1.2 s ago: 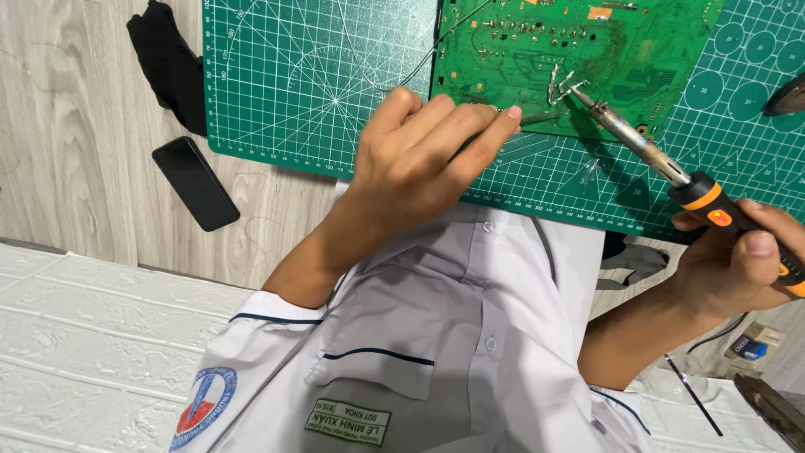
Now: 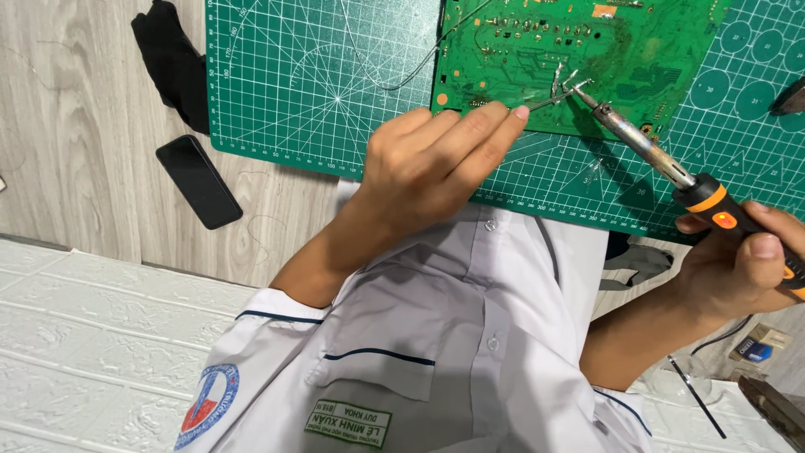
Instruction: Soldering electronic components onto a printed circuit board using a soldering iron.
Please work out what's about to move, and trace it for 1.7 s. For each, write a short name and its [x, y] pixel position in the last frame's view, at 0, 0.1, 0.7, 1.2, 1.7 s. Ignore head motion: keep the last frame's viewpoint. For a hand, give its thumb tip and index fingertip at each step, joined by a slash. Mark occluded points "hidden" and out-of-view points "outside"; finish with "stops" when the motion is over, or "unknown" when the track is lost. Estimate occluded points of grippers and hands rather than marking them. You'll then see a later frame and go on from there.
black and orange soldering iron: [688, 187] [688, 188] [689, 189] [689, 186] [757, 135]
left hand: [499, 127]/[521, 112] [499, 126]/[519, 113] [493, 125]/[516, 114] [518, 119]/[514, 111] [510, 116]/[515, 97]
right hand: [771, 245]/[760, 215] [770, 244]/[760, 215] [768, 244]/[761, 217] [773, 245]/[767, 218] outside

